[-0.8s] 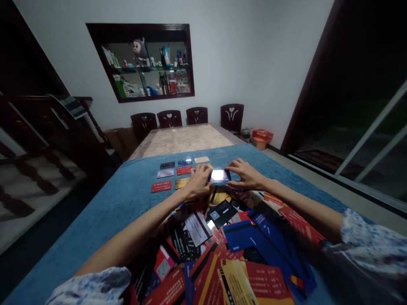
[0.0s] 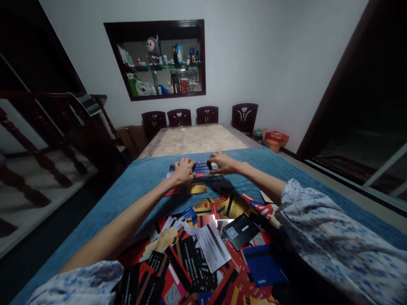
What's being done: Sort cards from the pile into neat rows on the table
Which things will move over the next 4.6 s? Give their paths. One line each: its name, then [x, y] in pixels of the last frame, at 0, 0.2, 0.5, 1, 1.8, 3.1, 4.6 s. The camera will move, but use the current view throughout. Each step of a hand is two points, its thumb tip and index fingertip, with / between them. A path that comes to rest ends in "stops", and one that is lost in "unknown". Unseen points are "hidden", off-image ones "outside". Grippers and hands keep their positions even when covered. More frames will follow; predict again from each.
left hand: [194, 175]/[197, 166] [191, 171]/[193, 165] [189, 170]/[192, 164] [190, 169]/[192, 166] [189, 170]/[192, 168] [203, 180]/[206, 176] [234, 215]/[234, 210]
right hand: [209, 174]/[208, 166] [204, 171]/[204, 164] [203, 169]/[201, 163] [204, 168]/[201, 164] [204, 168]/[199, 165] [226, 181]/[221, 182] [252, 204]/[230, 200]

